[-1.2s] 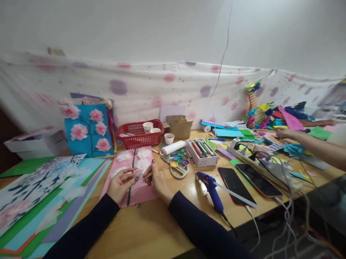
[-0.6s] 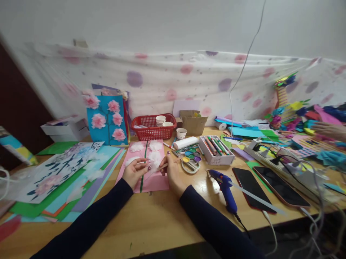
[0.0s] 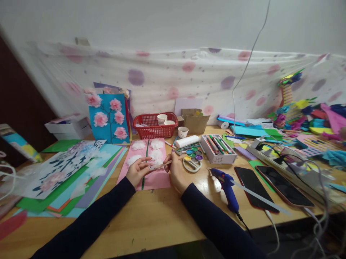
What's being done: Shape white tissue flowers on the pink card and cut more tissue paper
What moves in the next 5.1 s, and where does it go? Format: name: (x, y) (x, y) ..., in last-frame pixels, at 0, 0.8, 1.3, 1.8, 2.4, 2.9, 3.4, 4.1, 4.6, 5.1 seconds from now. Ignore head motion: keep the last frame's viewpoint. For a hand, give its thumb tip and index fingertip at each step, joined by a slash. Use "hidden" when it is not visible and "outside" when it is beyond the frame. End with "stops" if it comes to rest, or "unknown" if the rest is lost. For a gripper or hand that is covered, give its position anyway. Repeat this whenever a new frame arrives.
thin wooden stick: (163, 166) (164, 165) (163, 165) (167, 163) (169, 160) (170, 162) (171, 159) (172, 158) (176, 155) (175, 154)
white tissue piece: (154, 167) (155, 167) (156, 167) (158, 164) (160, 161) (162, 163) (163, 162) (165, 162) stops
left hand: (153, 167)/(151, 160) (156, 169)/(150, 161) (155, 168)/(152, 161) (154, 166)/(150, 158) (158, 165)/(157, 156) (159, 163)/(159, 154) (161, 164)/(160, 159) (164, 163)/(164, 161) stops
right hand: (173, 151)/(166, 162) (175, 151)/(169, 162) (172, 151)/(167, 162) (169, 151)/(165, 164) (172, 149)/(167, 160) (179, 148)/(171, 159) stops

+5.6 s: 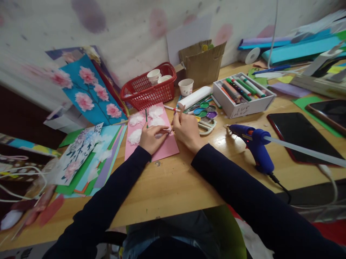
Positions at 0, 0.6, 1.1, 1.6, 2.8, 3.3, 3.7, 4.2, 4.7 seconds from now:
blue hot glue gun: (255, 140) (255, 140) (255, 140) (255, 140) (255, 140) (255, 136) (210, 138) (164, 139) (164, 140)
thin wooden stick: (174, 121) (176, 126) (173, 129) (173, 127) hidden hidden hidden hidden hidden
left hand: (167, 133)/(169, 129) (168, 146)/(155, 126) (167, 144)/(152, 123) (164, 141)/(155, 127) (167, 134)/(170, 131) (165, 131)/(166, 132) stops
right hand: (176, 113)/(172, 124) (171, 122)/(171, 130) (175, 115)/(173, 126) (174, 114)/(173, 127) unknown

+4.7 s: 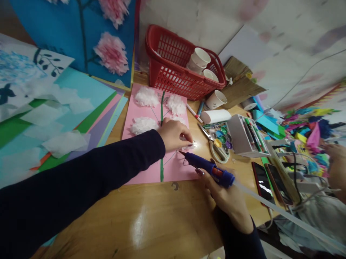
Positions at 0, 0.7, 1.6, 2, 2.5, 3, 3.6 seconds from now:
blue hot glue gun: (210, 169) (216, 171) (212, 172) (209, 170) (209, 171) (219, 172) (214, 173)
right hand: (197, 171)/(201, 176) (204, 172)/(209, 180) (199, 173)/(204, 181) (196, 170)/(203, 179) (198, 173)/(202, 179) (205, 172)/(208, 181) (202, 172)/(206, 181)

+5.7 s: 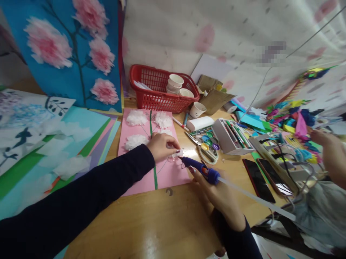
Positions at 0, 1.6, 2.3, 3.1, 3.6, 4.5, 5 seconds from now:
blue hot glue gun: (202, 170) (259, 180) (254, 180) stops
thin wooden stick: hidden hidden hidden hidden (221, 144) (200, 153) (195, 166)
white tissue piece: hidden hidden hidden hidden (30, 139) (182, 177) (179, 172)
left hand: (179, 150)/(180, 150) (176, 141)/(181, 139) (189, 175)/(181, 160) unknown
right hand: (193, 171)/(198, 179) (255, 174)/(245, 180) unknown

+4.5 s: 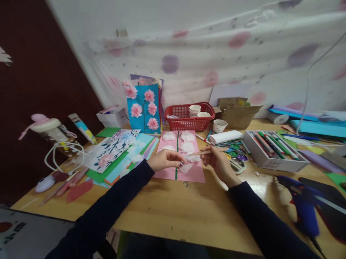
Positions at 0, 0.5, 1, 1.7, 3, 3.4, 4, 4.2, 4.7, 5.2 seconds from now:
thin wooden stick: (203, 153) (199, 161) (201, 161) (199, 162) (199, 159) (201, 157) (202, 159) (200, 159) (200, 158) (202, 156)
white tissue piece: (187, 165) (189, 165) (191, 166) (190, 168) (188, 164) (191, 159) (194, 159) (194, 159) (193, 159) (191, 159)
left hand: (183, 166)/(185, 162) (186, 167)/(186, 164) (186, 168)/(187, 162) (190, 174)/(191, 163) (186, 167)/(184, 161) (183, 158)/(182, 155) (187, 161)/(188, 153) (188, 161)/(189, 153) (185, 160)/(187, 153) (177, 163)/(181, 158)
right hand: (210, 145)/(203, 151) (202, 150)/(197, 160) (204, 148)/(201, 160) (203, 148)/(199, 160) (207, 147)/(201, 156) (209, 147)/(203, 156) (206, 150)/(201, 158) (202, 151)/(199, 159) (199, 152)/(197, 159) (205, 148)/(201, 156)

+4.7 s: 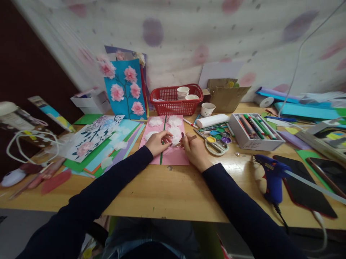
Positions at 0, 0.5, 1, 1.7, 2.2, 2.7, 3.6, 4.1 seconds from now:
thin wooden stick: (184, 142) (186, 140) (195, 139) (196, 139) (187, 144) (185, 143) (188, 141) (190, 141)
white tissue piece: hidden hidden (114, 131) (125, 124) (174, 148) (172, 148) (172, 144) (178, 145)
left hand: (170, 144)/(173, 138) (162, 148)/(167, 142) (114, 132)/(115, 130) (127, 125)/(126, 125) (170, 151)/(172, 141) (173, 153)/(173, 143) (170, 149)/(170, 136) (173, 146)/(178, 133)
right hand: (183, 136)/(181, 143) (189, 131)/(185, 139) (205, 127)/(194, 138) (205, 127)/(196, 137) (193, 130)/(188, 143) (195, 129)/(189, 140) stops

